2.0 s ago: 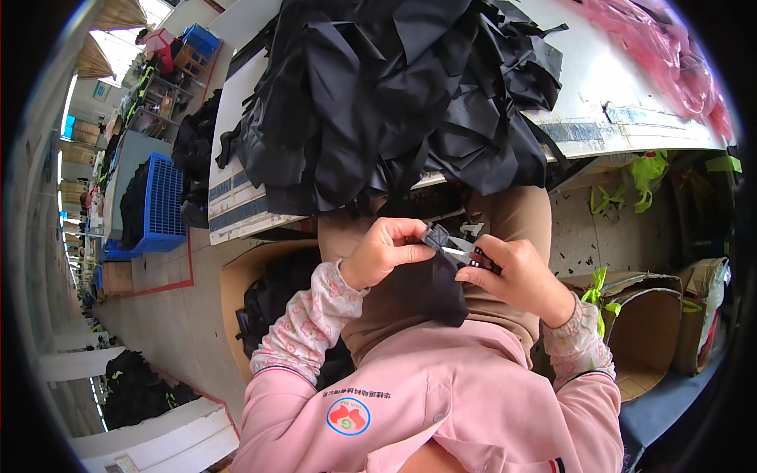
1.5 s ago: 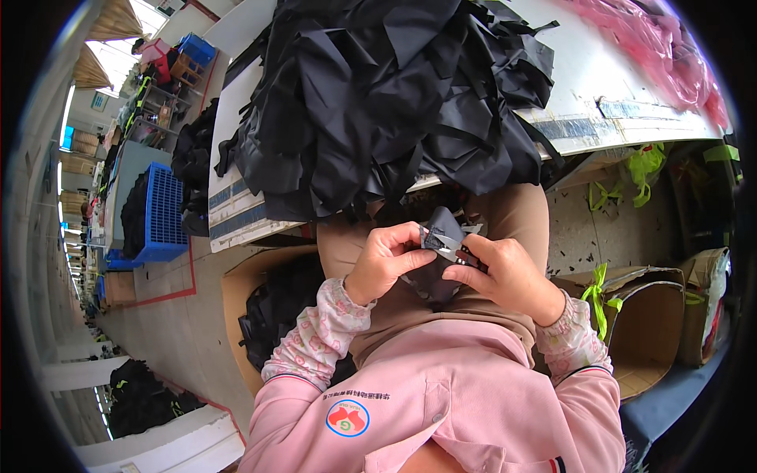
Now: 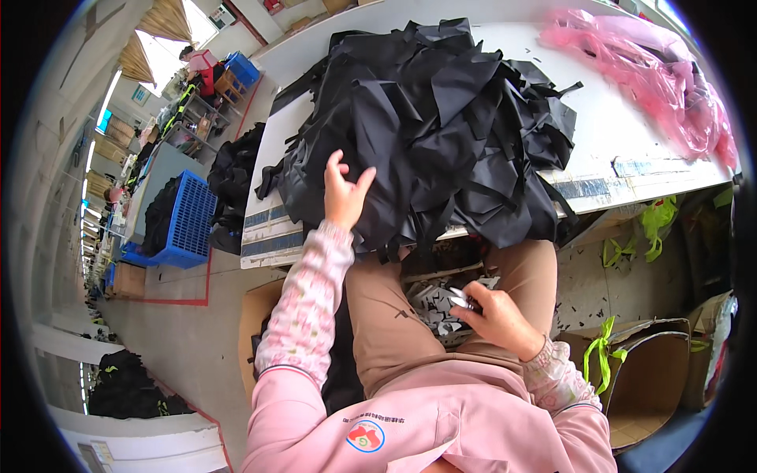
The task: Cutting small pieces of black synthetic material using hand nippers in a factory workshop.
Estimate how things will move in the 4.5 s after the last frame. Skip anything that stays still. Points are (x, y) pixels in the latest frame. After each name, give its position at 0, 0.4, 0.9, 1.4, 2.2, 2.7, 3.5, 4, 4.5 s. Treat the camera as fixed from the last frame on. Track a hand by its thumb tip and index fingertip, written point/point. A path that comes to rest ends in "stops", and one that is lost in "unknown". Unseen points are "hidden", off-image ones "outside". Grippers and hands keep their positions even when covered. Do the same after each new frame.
metal hand nippers: (466, 302) (494, 295) (479, 267) (543, 265) (549, 264) (528, 273) (555, 260) (480, 282) (492, 284)
black fabric piece with strap: (378, 148) (385, 158) (399, 219) (421, 253) (458, 222) (463, 237) (474, 240) (459, 238) (467, 267)
left hand: (370, 177)/(339, 157) (358, 158)/(365, 146) (377, 266)/(401, 236) (402, 293)/(397, 272) (462, 277)/(465, 256) (445, 264)/(444, 248) (431, 266)/(411, 222) (451, 284)/(454, 265) (447, 284)/(455, 281)
right hand: (457, 313)/(469, 301) (478, 303)/(484, 301) (468, 266)/(461, 254) (511, 261)/(526, 263) (522, 262)/(543, 233) (503, 269)/(512, 261) (530, 258)/(537, 247) (469, 284)/(471, 260) (468, 295)/(478, 281)

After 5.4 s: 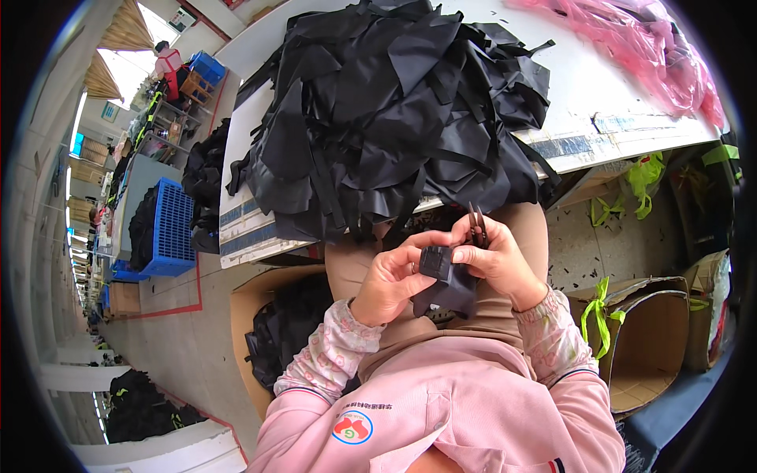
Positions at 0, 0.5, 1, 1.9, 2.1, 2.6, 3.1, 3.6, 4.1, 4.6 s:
metal hand nippers: (478, 229) (458, 243) (440, 265) (444, 265) (446, 263) (452, 263) (458, 271) (453, 277) (464, 287) (454, 310)
black fabric piece with strap: (445, 281) (424, 234) (416, 230) (421, 233) (423, 232) (433, 239) (433, 257) (444, 285) (439, 306) (431, 334)
left hand: (437, 277)/(440, 265) (418, 257)/(418, 245) (419, 259)/(418, 246) (428, 266)/(426, 257) (427, 266)/(426, 255) (429, 273)/(432, 262) (426, 275)/(432, 266) (429, 291)/(439, 283) (420, 301)/(427, 297) (417, 318)/(423, 319)
right hand: (452, 256)/(456, 245) (454, 260)/(460, 255) (433, 277)/(444, 282) (433, 277)/(447, 274) (435, 277)/(449, 274) (444, 276)/(459, 283) (452, 286)/(464, 285) (449, 296)/(471, 285) (460, 307)/(479, 297) (453, 333)/(463, 310)

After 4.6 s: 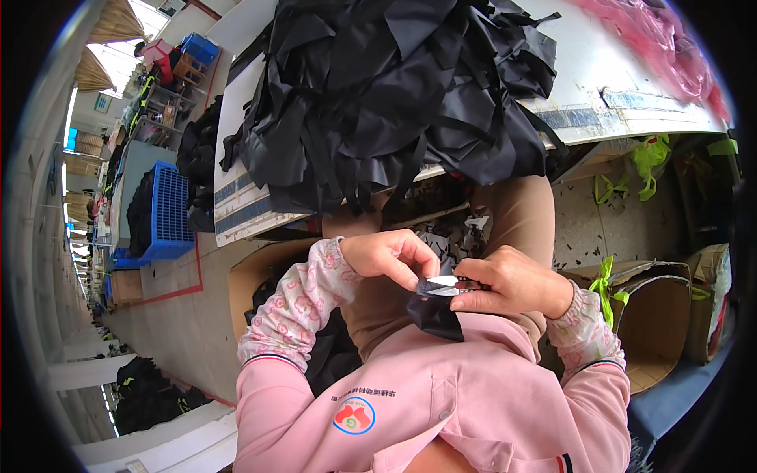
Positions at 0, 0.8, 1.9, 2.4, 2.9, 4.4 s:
metal hand nippers: (458, 285) (451, 288) (462, 246) (463, 247) (477, 219) (477, 173)
black fabric piece with strap: (434, 310) (434, 317) (440, 246) (442, 258) (301, 303) hidden
left hand: (419, 293)/(425, 295) (422, 302)/(426, 304) (436, 249)/(441, 243) (434, 251)/(439, 243) (318, 346)/(318, 338) (447, 310)/(463, 283)
right hand: (457, 310)/(467, 285) (454, 308)/(462, 289) (455, 268)/(472, 253) (459, 264)/(481, 253) (472, 236)/(485, 217) (447, 194)/(446, 166)

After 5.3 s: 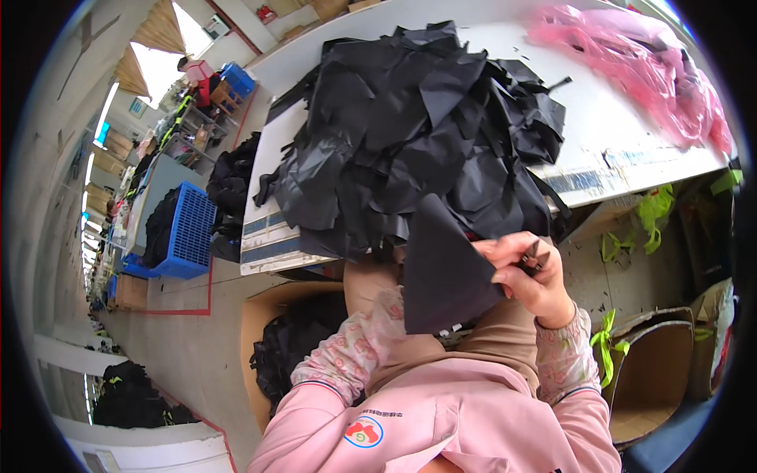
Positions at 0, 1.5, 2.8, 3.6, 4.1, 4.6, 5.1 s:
metal hand nippers: (531, 259) (518, 247) (482, 250) (486, 261) (489, 275) (483, 277) (490, 264)
black fabric piece with strap: (442, 270) (451, 260) (457, 238) (448, 271) (455, 269) (450, 292) (459, 283)
left hand: (470, 276)/(484, 259) (438, 278)/(440, 257) (458, 257)/(455, 241) (449, 273)/(454, 250) (443, 273)/(449, 272) (452, 275)/(453, 265) (455, 298)/(455, 287)
right hand: (497, 277)/(492, 255) (499, 250)/(497, 249) (463, 258)/(473, 226) (467, 269)/(477, 255) (465, 281)/(477, 274) (462, 286)/(471, 277) (465, 278)/(475, 279)

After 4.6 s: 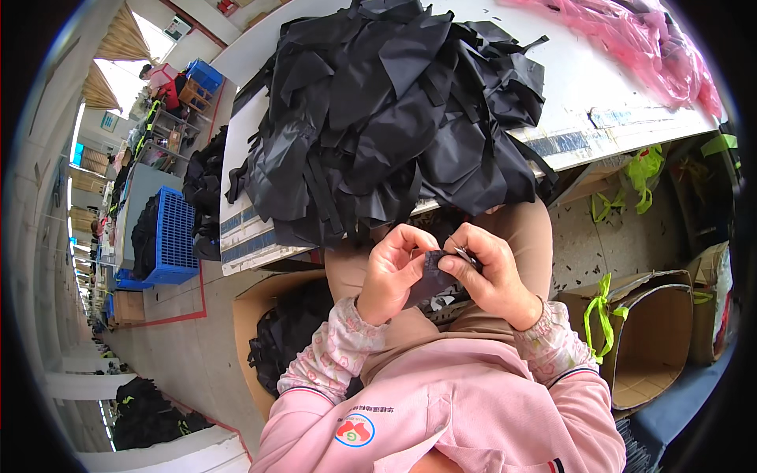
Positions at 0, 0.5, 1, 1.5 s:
metal hand nippers: (466, 257) (473, 241) (466, 231) (441, 256)
black fabric piece with strap: (431, 276) (440, 264) (428, 283) (416, 257)
left hand: (431, 257)/(431, 246) (437, 280)/(436, 269) (431, 284)/(431, 268) (417, 252)/(414, 249)
right hand: (443, 268)/(452, 258) (446, 259)/(457, 259) (440, 255)/(445, 246) (438, 274)/(440, 283)

